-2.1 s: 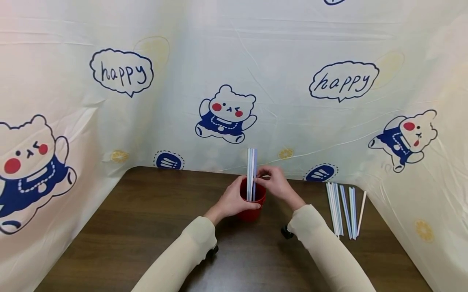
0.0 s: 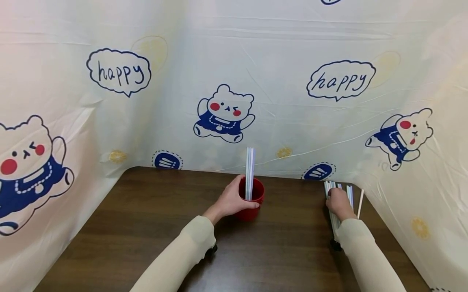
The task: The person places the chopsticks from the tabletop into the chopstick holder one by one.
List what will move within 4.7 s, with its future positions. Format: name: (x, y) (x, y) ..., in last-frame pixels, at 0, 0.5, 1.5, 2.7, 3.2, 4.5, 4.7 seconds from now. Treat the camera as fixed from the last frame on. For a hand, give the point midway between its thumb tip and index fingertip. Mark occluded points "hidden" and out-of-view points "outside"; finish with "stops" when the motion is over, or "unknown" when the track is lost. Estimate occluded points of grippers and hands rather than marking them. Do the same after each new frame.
light blue straw chopstick: (329, 206) (328, 207) (315, 205) (308, 207) (308, 206) (296, 176) (291, 169)
right hand: (324, 200) (322, 201) (311, 197) (305, 197) (306, 197) (294, 167) (289, 161)

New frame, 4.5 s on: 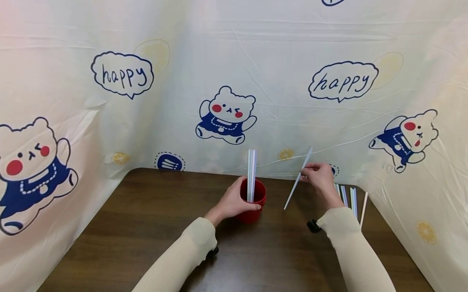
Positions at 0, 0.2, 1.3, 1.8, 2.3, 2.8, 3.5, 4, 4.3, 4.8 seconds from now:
light blue straw chopstick: (298, 178) (293, 171) (279, 159) (267, 172) (261, 175) stops
right hand: (296, 169) (291, 162) (275, 154) (260, 168) (253, 176) (250, 179) (280, 174) (305, 185) (316, 195) (327, 203)

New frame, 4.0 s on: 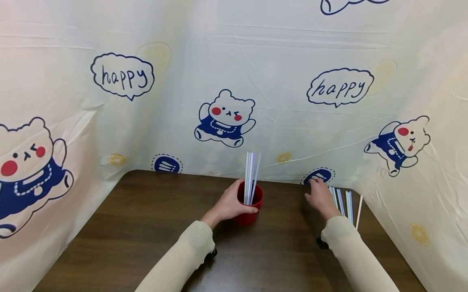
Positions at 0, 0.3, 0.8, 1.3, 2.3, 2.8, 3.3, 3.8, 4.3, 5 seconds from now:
pale pink straw chopstick: (333, 210) (332, 210) (331, 211) (331, 212) (319, 212) (315, 211) (306, 208) (298, 183) (290, 162) (275, 168)
right hand: (302, 188) (313, 198) (324, 206) (326, 208) (314, 206) (310, 206) (301, 201) (294, 178) (286, 158) (270, 164)

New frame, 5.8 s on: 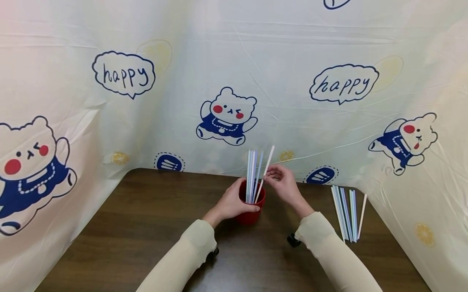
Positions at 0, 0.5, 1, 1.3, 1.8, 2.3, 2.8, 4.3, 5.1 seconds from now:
pale pink straw chopstick: (338, 213) (338, 213) (338, 213) (338, 213) (338, 213) (337, 213) (337, 213) (324, 214) (312, 210)
right hand: (257, 175) (250, 181) (256, 178) (270, 177) (303, 184) (322, 193) (331, 203) (321, 205) (310, 204)

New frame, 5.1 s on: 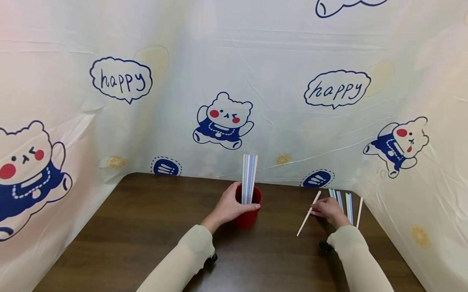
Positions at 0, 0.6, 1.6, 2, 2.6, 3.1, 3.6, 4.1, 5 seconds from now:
pale pink straw chopstick: (309, 213) (291, 200) (280, 168) (277, 169) (270, 171) (258, 179) (253, 179) stops
right hand: (306, 207) (290, 190) (278, 158) (275, 159) (266, 164) (250, 179) (246, 180) (270, 177) (322, 199)

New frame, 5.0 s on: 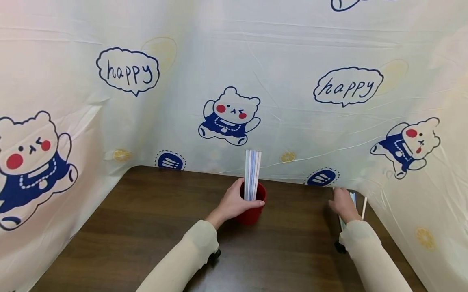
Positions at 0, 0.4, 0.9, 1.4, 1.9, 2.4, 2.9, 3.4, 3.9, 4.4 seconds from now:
pale green straw chopstick: (339, 213) (339, 214) (337, 213) (332, 214) (322, 213) (305, 212) (294, 202) (294, 176) (284, 160) (274, 169)
right hand: (327, 198) (332, 207) (333, 209) (328, 209) (319, 210) (298, 210) (288, 198) (287, 173) (278, 158) (267, 169)

